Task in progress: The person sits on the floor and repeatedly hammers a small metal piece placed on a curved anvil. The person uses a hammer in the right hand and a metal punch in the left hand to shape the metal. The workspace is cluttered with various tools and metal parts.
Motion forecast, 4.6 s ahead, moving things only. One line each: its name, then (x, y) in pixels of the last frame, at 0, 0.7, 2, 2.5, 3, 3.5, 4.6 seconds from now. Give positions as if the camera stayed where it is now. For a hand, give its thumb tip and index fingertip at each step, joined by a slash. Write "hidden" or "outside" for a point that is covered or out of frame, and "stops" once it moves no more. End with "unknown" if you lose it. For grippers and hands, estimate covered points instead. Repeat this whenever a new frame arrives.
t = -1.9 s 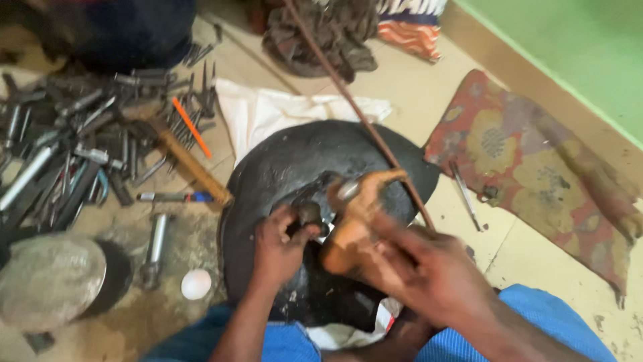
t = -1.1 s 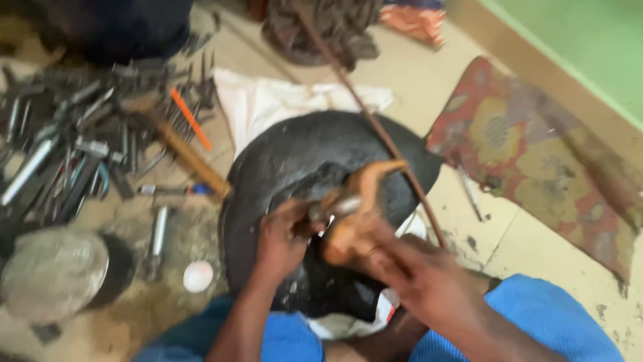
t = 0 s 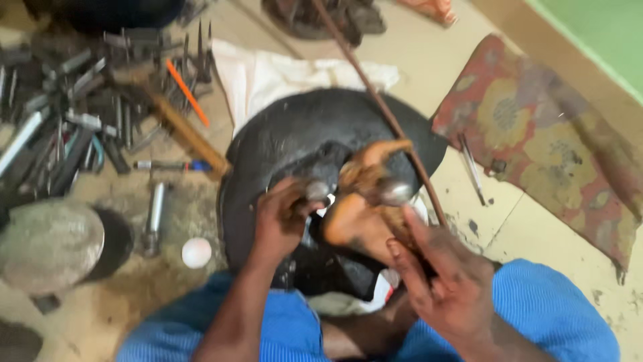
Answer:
ball-peen hammer with wooden handle: (396, 209) (357, 204) (379, 187) (443, 228) (429, 220) (429, 220) (447, 237)
steel doming punch: (315, 193) (315, 195) (311, 191) (280, 176) (276, 175) (287, 176) (296, 169)
left hand: (315, 201)/(316, 188) (306, 205)/(318, 183) (312, 206)/(314, 198) (295, 190)/(290, 173) (292, 187)/(282, 175) (303, 189)/(294, 172) (310, 182)/(301, 166)
right hand: (396, 240)/(408, 204) (373, 244)/(372, 197) (388, 234)/(394, 201) (424, 204)/(413, 207) (336, 207)/(330, 206) (334, 194)/(347, 190) (428, 215)/(424, 216)

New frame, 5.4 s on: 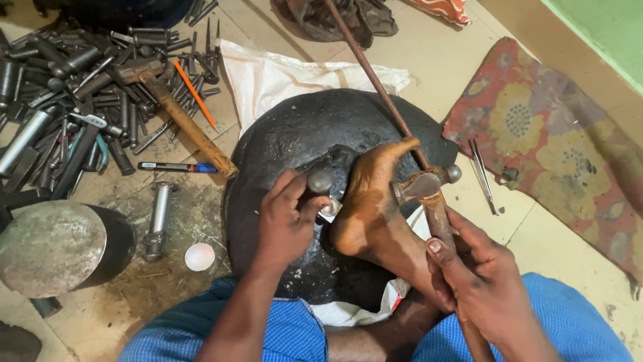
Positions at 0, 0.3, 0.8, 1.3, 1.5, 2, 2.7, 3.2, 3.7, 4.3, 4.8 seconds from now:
ball-peen hammer with wooden handle: (440, 231) (394, 208) (414, 204) (457, 199) (402, 195) (436, 199) (464, 193) (458, 193) (392, 192) (371, 194) (397, 178)
steel doming punch: (320, 184) (288, 174) (333, 189) (337, 193) (330, 189) (315, 186) (330, 196) (329, 192) (322, 190) stops
left hand: (329, 196)/(319, 178) (302, 187)/(297, 172) (339, 205)/(337, 182) (334, 206)/(335, 189) (332, 209)/(332, 190) (321, 201)/(309, 169) (322, 210)/(326, 187) (326, 208)/(326, 191) (326, 209)/(322, 192) (325, 213)/(322, 197) (329, 203)/(316, 194)
right hand: (431, 247)/(430, 212) (396, 242)/(408, 197) (409, 243)/(423, 198) (427, 227)/(441, 191) (405, 233)/(413, 196) (422, 230)/(442, 183) (450, 233)/(480, 178) (432, 221)/(449, 185) (388, 233)/(389, 186) (393, 249)/(387, 207) (399, 219)/(389, 175)

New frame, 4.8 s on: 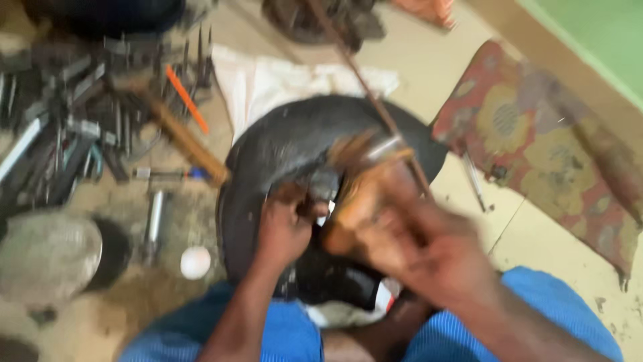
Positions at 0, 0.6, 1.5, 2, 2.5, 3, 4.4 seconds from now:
ball-peen hammer with wooden handle: (387, 179) (407, 185) (408, 219) (382, 201) (358, 208) (405, 190) (394, 210)
steel doming punch: (315, 196) (316, 198) (320, 199) (309, 196) (314, 200) (313, 197) (328, 200)
left hand: (323, 205)/(310, 197) (321, 205)/(311, 193) (311, 206)/(318, 191) (297, 208)/(308, 193) (300, 219)/(317, 194) (304, 209)/(312, 195) (317, 210)/(321, 187)
right hand: (391, 219)/(380, 176) (397, 222)/(419, 173) (399, 233)/(413, 197) (383, 247)/(386, 219) (370, 247)/(371, 205) (401, 227)/(416, 184) (400, 249)/(410, 201)

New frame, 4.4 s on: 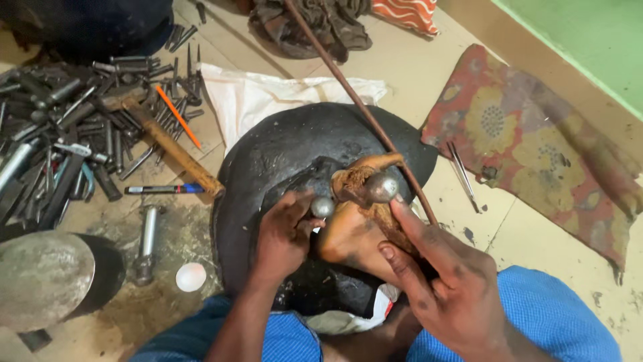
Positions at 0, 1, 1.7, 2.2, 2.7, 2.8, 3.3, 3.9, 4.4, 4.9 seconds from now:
ball-peen hammer with wooden handle: (386, 215) (376, 215) (387, 238) (350, 221) (349, 231) (367, 225) (349, 231) (344, 217) (396, 208) (355, 211)
steel doming punch: (321, 208) (302, 203) (309, 208) (310, 214) (309, 219) (311, 211) (309, 207) (308, 210) (300, 205) (309, 205)
left hand: (311, 219)/(314, 195) (304, 211)/(304, 202) (305, 215)/(312, 199) (304, 221)/(312, 195) (300, 229)/(313, 199) (296, 227)/(307, 195) (311, 217)/(312, 199) (295, 224)/(306, 203) (309, 213)/(305, 205) (305, 221)/(306, 211)
right hand: (393, 254)/(400, 206) (379, 248)/(388, 208) (385, 257)/(397, 225) (364, 265)/(364, 226) (366, 272)/(363, 229) (371, 260)/(373, 237) (365, 268)/(361, 220) (359, 252)/(356, 212) (391, 232)/(405, 196) (367, 253)/(367, 212)

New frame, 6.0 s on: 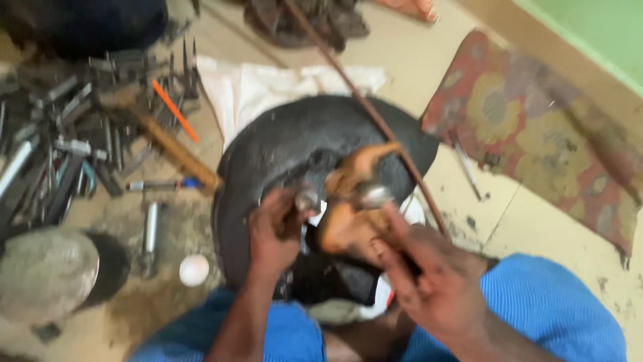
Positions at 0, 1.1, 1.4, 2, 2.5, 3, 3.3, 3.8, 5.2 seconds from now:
ball-peen hammer with wooden handle: (375, 213) (341, 222) (347, 220) (347, 213) (394, 202) (351, 195) (346, 202) (376, 209) (380, 214)
steel doming punch: (306, 202) (307, 208) (310, 209) (309, 204) (305, 197) (298, 195) (297, 192) (298, 197) (302, 199)
left hand: (305, 206)/(308, 188) (304, 210)/(308, 192) (300, 219)/(311, 192) (291, 222)/(309, 193) (308, 206)/(305, 198) (307, 210)/(307, 199) (304, 209)/(303, 195) (309, 205)/(306, 195) (306, 213)/(308, 198)
right hand: (380, 245)/(386, 206) (357, 256)/(353, 213) (360, 256)/(358, 211) (363, 257)/(360, 212) (390, 226)/(401, 187) (361, 238)/(358, 203) (361, 248)/(356, 217) (383, 239)/(391, 194) (382, 231)/(393, 195)

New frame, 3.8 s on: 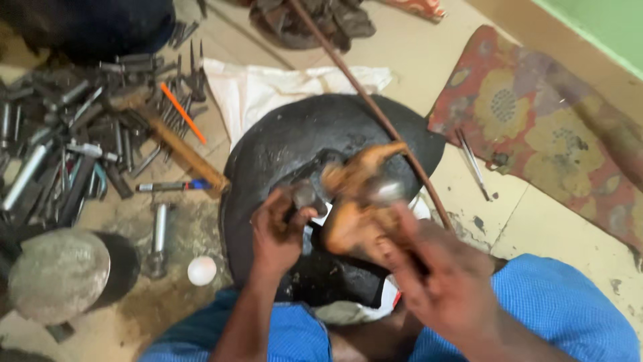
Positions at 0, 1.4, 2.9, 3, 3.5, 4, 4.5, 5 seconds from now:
ball-peen hammer with wooden handle: (382, 209) (387, 215) (375, 211) (389, 215) (373, 202) (350, 217) (392, 188) (347, 209)
steel doming punch: (304, 198) (308, 200) (309, 202) (317, 201) (311, 202) (314, 207) (304, 197) (311, 201)
left hand: (315, 205)/(312, 195) (312, 213)/(314, 199) (303, 212)/(312, 202) (310, 211)/(311, 200) (306, 211)/(311, 193) (300, 228)/(312, 195) (309, 206)/(304, 200) (298, 223)/(309, 200)
right hand: (389, 240)/(397, 195) (388, 232)/(399, 196) (381, 250)/(385, 211) (393, 247)/(395, 213) (381, 246)/(381, 219) (371, 250)/(367, 214) (394, 225)/(405, 189) (368, 249)/(361, 207)

